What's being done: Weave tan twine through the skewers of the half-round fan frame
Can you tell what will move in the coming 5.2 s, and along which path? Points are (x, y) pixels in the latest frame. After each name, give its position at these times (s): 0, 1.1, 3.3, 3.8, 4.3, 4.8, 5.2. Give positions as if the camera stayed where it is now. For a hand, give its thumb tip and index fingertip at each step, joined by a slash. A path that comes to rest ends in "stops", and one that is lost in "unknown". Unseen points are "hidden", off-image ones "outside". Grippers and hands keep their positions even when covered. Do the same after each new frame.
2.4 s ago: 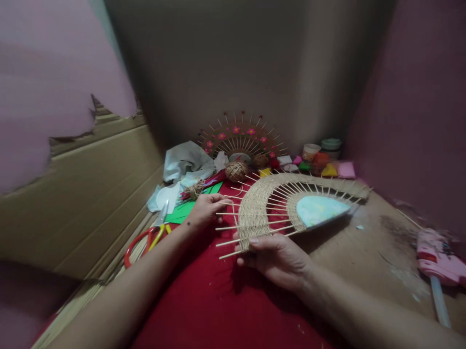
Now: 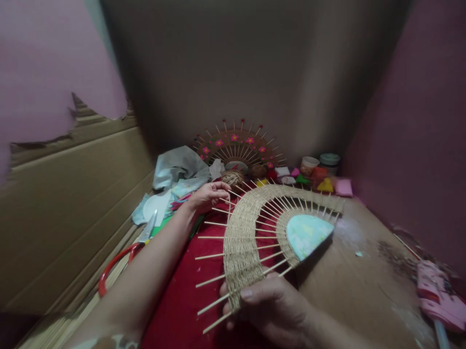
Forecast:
half-round woven skewer fan frame: (268, 225) (263, 225) (264, 236) (263, 241) (263, 246) (263, 213) (284, 205)
tan twine strand with tangled end: (229, 206) (220, 203) (212, 211) (213, 211) (218, 196) (226, 173) (237, 187)
left hand: (230, 196)/(231, 190) (223, 185)/(222, 182) (240, 204)/(243, 193) (245, 204)/(243, 193) unknown
right hand: (247, 301)/(226, 290) (249, 315)/(230, 305) (238, 202)/(236, 191) (241, 214)/(233, 202) (243, 220)/(233, 208) (257, 179)/(254, 163) (266, 172)/(259, 161)

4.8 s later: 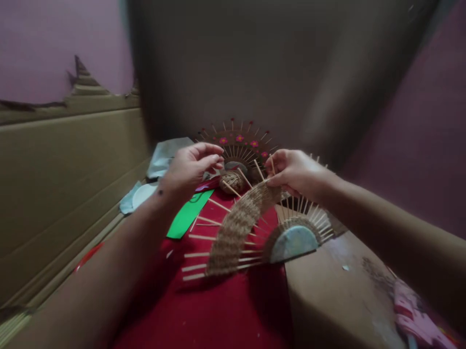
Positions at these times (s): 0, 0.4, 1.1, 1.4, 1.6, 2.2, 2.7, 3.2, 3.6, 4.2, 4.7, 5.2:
half-round woven skewer fan frame: (268, 218) (292, 213) (312, 230) (311, 256) (303, 250) (286, 258) (289, 254) (297, 255) (295, 254) (295, 260) (284, 257) (283, 254)
tan twine strand with tangled end: (237, 173) (248, 188) (280, 234) (267, 274) (262, 269) (270, 206) (295, 188) (308, 198) (329, 192) (299, 197) (277, 190) (278, 175)
left hand: (224, 161)/(226, 155) (270, 187)/(264, 162) (286, 205)/(280, 201) (277, 218)/(274, 215) (261, 214)/(259, 209) (257, 214)/(256, 211) (255, 210)/(253, 205) (248, 204)/(247, 203) (246, 205)/(244, 202) (247, 208)/(246, 204) stops
right hand: (266, 183)/(265, 167) (278, 178)/(272, 166) (318, 170)/(299, 156) (347, 184)/(315, 172) (341, 205)/(297, 187) (281, 220)/(280, 221) (336, 192)/(338, 192) (346, 210)/(345, 205) (352, 172)/(358, 178) (308, 194)/(307, 190) (291, 194)/(287, 198) (299, 156)/(303, 165)

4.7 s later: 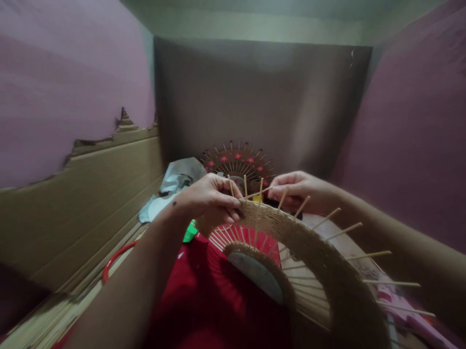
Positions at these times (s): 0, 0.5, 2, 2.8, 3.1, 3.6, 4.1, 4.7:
half-round woven skewer fan frame: (268, 238) (268, 236) (276, 241) (277, 239) (277, 237) (294, 235) (291, 233) (290, 230)
tan twine strand with tangled end: (262, 192) (255, 178) (278, 251) (304, 267) (302, 269) (310, 274) (315, 275) (315, 204)
left hand: (242, 206)/(242, 204) (243, 204)/(242, 201) (271, 204)/(272, 184) (273, 203)/(269, 184) (273, 204)/(270, 186) (285, 216)/(295, 181) (298, 210)/(300, 176) (290, 208)/(295, 170)
right hand: (271, 193)/(270, 198) (264, 167)/(269, 172) (292, 203)/(282, 205) (314, 194)/(322, 195) (311, 215)/(300, 214) (311, 212)/(306, 212) (321, 215)/(322, 217) (328, 202)/(332, 206)

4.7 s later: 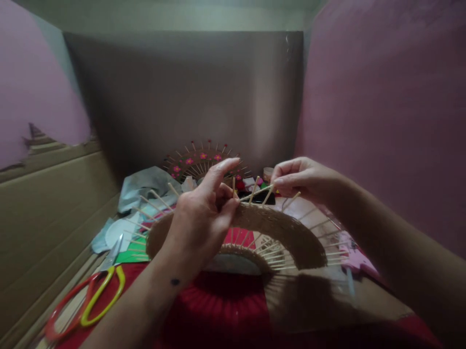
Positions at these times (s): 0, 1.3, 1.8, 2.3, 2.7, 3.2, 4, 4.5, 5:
half-round woven skewer fan frame: (239, 223) (241, 221) (242, 223) (252, 221) (245, 223) (244, 221) (243, 216) (245, 215) (236, 210)
tan twine strand with tangled end: (264, 190) (265, 186) (260, 197) (267, 201) (272, 202) (303, 206) (313, 232) (317, 234) (316, 229)
left hand: (237, 201)/(236, 161) (239, 199)/(239, 170) (239, 195)/(242, 180) (250, 200)/(254, 166) (259, 199)/(271, 161) (255, 197)/(263, 160) (251, 194)/(259, 162) (288, 215)/(304, 187) (268, 196)/(280, 170)
right hand: (273, 186)/(279, 188) (278, 182)/(284, 185) (273, 196)/(271, 197) (274, 204)/(271, 203) (277, 204)/(272, 203) (316, 193)/(314, 190) (289, 216)/(279, 211) (292, 218)/(284, 213) (294, 204)/(293, 203)

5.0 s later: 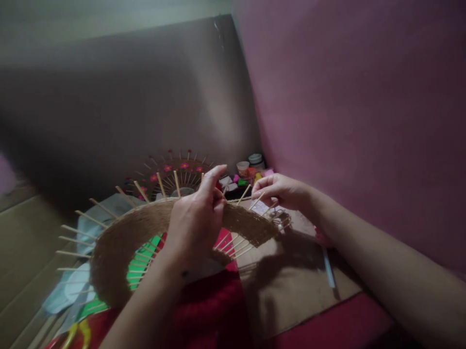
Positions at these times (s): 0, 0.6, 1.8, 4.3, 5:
half-round woven skewer fan frame: (178, 228) (170, 227) (169, 235) (82, 249) (89, 249)
tan twine strand with tangled end: (280, 219) (275, 208) (273, 225) (245, 225) (259, 231)
left hand: (219, 200)/(225, 167) (211, 198)/(216, 166) (230, 214)/(243, 186) (180, 201)/(170, 147) (188, 208)/(188, 156)
right hand: (254, 198)/(255, 197) (261, 196)/(263, 193) (257, 224)/(248, 224) (230, 194)/(218, 188) (250, 190)/(255, 192)

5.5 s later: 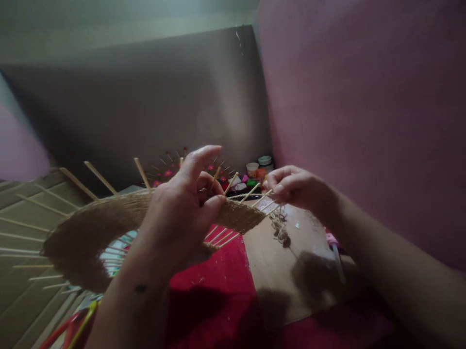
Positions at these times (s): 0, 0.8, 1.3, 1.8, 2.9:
half-round woven skewer fan frame: (142, 221) (139, 222) (138, 222) (145, 219) (155, 215)
tan twine strand with tangled end: (279, 227) (276, 232) (277, 234) (282, 231) (284, 214)
right hand: (276, 192)/(282, 192) (257, 212)/(247, 206) (249, 204)/(253, 212) (252, 199)/(244, 205) (277, 193)/(281, 192)

